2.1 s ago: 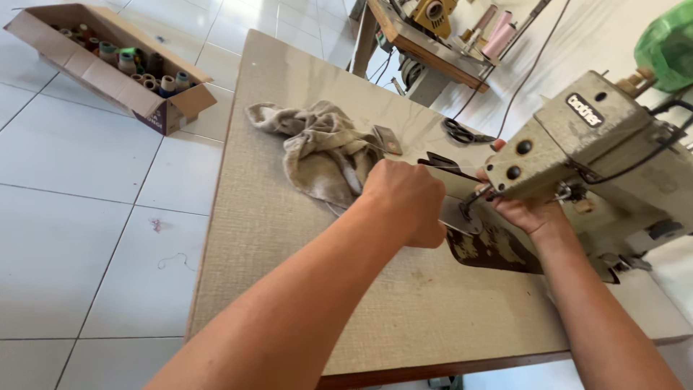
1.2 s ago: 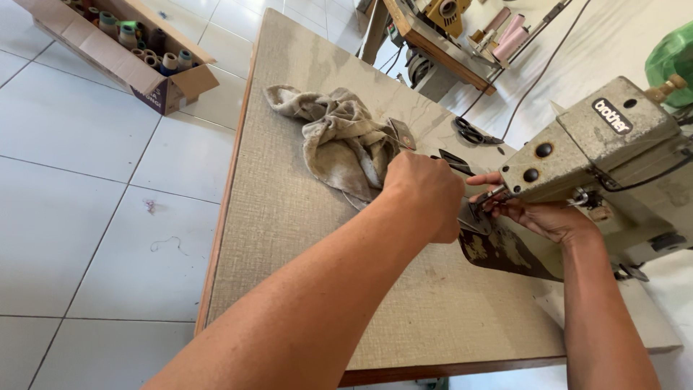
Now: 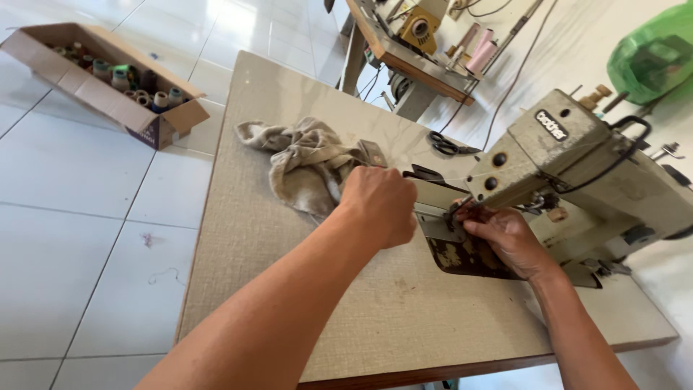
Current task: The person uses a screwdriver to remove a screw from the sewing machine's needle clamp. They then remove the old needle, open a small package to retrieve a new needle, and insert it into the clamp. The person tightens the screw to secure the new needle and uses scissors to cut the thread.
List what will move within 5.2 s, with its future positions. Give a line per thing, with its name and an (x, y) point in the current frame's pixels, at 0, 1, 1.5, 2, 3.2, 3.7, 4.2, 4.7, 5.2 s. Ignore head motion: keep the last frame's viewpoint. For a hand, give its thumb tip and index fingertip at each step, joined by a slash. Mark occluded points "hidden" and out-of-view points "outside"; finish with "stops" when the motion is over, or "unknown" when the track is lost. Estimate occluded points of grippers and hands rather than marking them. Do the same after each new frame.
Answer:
screwdriver with red, white and black handle: (423, 214) (439, 181) (438, 189) hidden (464, 200) (448, 199) stops
left hand: (398, 217)/(388, 217) (430, 183)/(400, 192) (426, 186)/(401, 190) (400, 210)/(383, 205) (475, 151)/(471, 157) (471, 154)/(462, 158) (467, 156)/(460, 159) (462, 159)/(462, 161) (459, 159)/(458, 162)
right hand: (465, 225)/(456, 208) (492, 219)/(479, 224) (474, 245)/(469, 243) (432, 186)/(436, 185) (402, 225)/(411, 192) (388, 227)/(394, 191) (392, 224)/(397, 190) (394, 220)/(394, 196) (395, 224)/(393, 196)

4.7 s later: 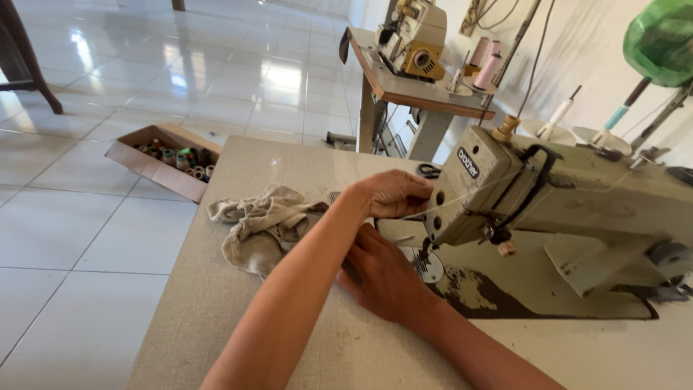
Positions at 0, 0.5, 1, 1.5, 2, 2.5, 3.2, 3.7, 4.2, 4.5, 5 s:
screwdriver with red, white and black handle: (397, 241) (394, 241) (395, 245) (346, 258) (349, 266) (401, 255) (378, 312) (364, 332) (381, 372) (413, 301) (501, 290)
left hand: (434, 189)/(435, 192) (433, 189)/(433, 192) (439, 187)/(443, 192) (373, 179)/(374, 178) (374, 191)/(369, 191) (405, 272)/(392, 237) (303, 197)/(323, 187) (309, 180)/(325, 166) (438, 299)/(431, 299) (419, 263)/(414, 267) (422, 258)/(420, 255)
right hand: (338, 270)/(335, 246) (339, 273)/(334, 247) (339, 277)/(335, 247) (331, 276)/(334, 250) (333, 277)/(349, 255) (401, 305)/(400, 290) (396, 315)/(387, 299) (347, 343)/(358, 325) (370, 347)/(379, 335) (409, 348)/(404, 310) (502, 299)/(488, 286)

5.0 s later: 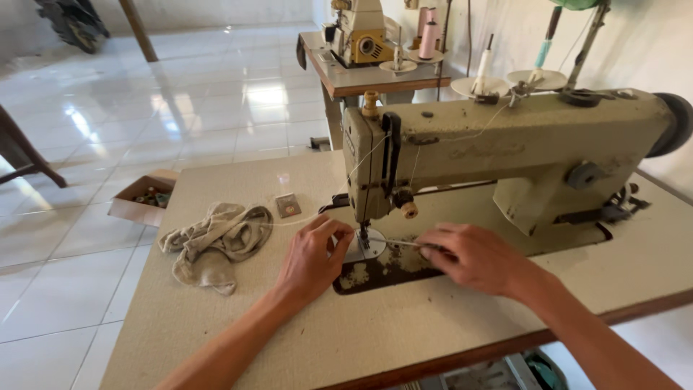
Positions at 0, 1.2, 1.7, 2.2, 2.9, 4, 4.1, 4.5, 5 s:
screwdriver with red, white and black handle: (429, 247) (411, 217) (413, 217) (422, 215) (415, 223) (438, 223) (437, 222) (437, 218) (434, 215)
left hand: (350, 236)/(350, 234) (352, 235)/(352, 232) (350, 230)/(351, 221) (344, 225)/(343, 203) (352, 216)/(341, 189) (348, 216)/(339, 191) (348, 216)/(336, 191) (347, 215)/(330, 191) (344, 210)/(332, 194)
right hand: (427, 255)/(420, 246) (416, 223)/(411, 218) (418, 222)/(414, 217) (426, 223)/(418, 215) (422, 228)/(413, 222) (429, 229)/(418, 216) (428, 229)/(418, 221) (431, 226)/(418, 222) (429, 223)/(418, 221)

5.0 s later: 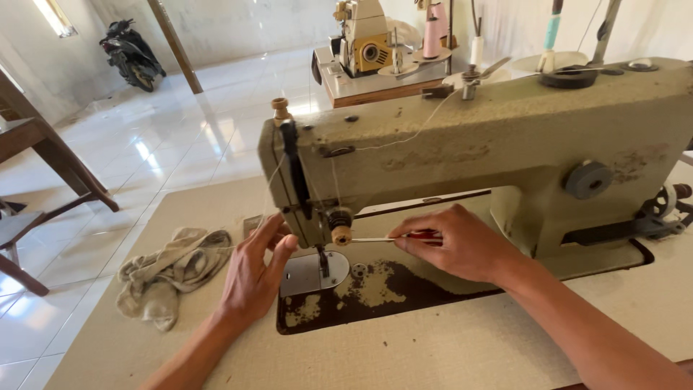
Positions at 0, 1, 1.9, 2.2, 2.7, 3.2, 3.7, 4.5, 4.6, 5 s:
left hand: (294, 234)/(292, 215) (292, 237)/(297, 218) (295, 235)/(297, 240) (293, 244)/(292, 250) (316, 262)/(311, 259) stops
right hand: (403, 248)/(395, 244) (394, 251)/(386, 246) (394, 247)/(388, 249) (394, 237)/(386, 240) (395, 238)/(393, 241) (391, 239)/(387, 242) stops

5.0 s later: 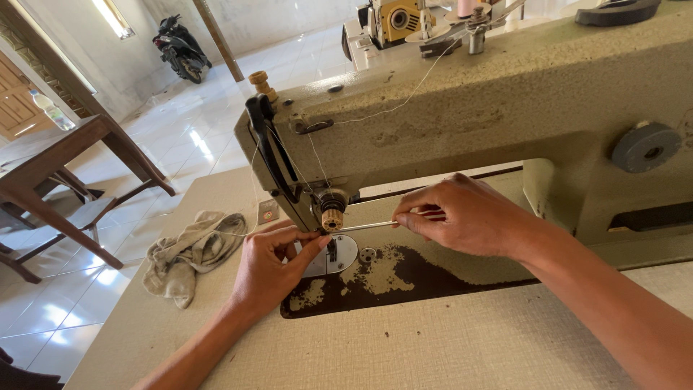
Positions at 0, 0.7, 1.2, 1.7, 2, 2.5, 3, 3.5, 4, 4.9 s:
screwdriver with red, white and black handle: (412, 220) (408, 218) (401, 218) (404, 217) (405, 219) (405, 219) (417, 227) (423, 230) (440, 230) (440, 230)
sewing machine needle: hidden hidden hidden hidden hidden hidden (333, 254) (326, 261) (319, 257) hidden
left hand: (322, 246)/(318, 243) (326, 245)/(322, 242) (326, 244)/(325, 239) (327, 246)/(321, 247) (331, 248)/(325, 248) (329, 254)/(326, 253) (325, 256)/(328, 255) (320, 268)/(324, 274) (304, 259)/(321, 258) (269, 246)/(274, 265)
right hand: (399, 226)/(400, 228) (395, 227)/(397, 227) (398, 227)/(392, 220) (399, 237)/(388, 220) (401, 237)/(389, 223) (400, 241)/(387, 223) (405, 242)/(400, 229) (397, 240)/(407, 221) (316, 283)/(334, 259) (328, 277)/(335, 277)

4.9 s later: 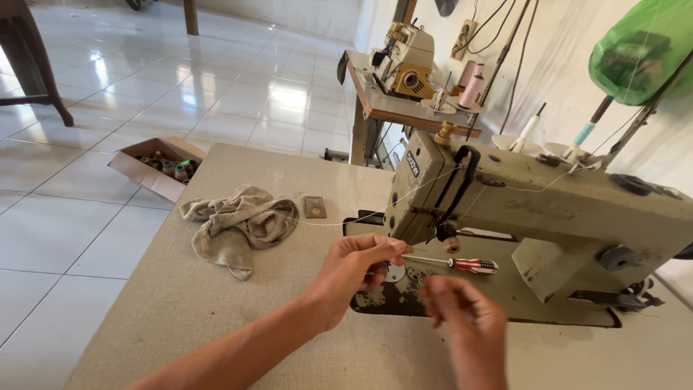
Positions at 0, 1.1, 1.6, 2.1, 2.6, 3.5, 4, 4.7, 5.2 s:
crumpled beige rag: (238, 225) (238, 225) (256, 227) (299, 218) (293, 225) (286, 222) (282, 216) stops
sewing machine needle: hidden (320, 168) (288, 197) hidden hidden (302, 186) (296, 198) stops
left hand: (399, 245)/(398, 261) (220, 191)/(221, 189) (242, 181)/(232, 192) (281, 172)/(290, 178) (289, 195)/(284, 178) (286, 195)/(284, 180) (277, 187)/(272, 175) (276, 184)/(276, 169) (275, 179)/(275, 166)
right hand: (438, 281)/(427, 282) (317, 180)/(309, 181) (290, 205)/(288, 207) (309, 190)/(307, 188) (301, 201)/(301, 196) (305, 195)/(314, 192) (300, 206)/(312, 194) (305, 208)/(303, 203) (304, 210)/(301, 205)

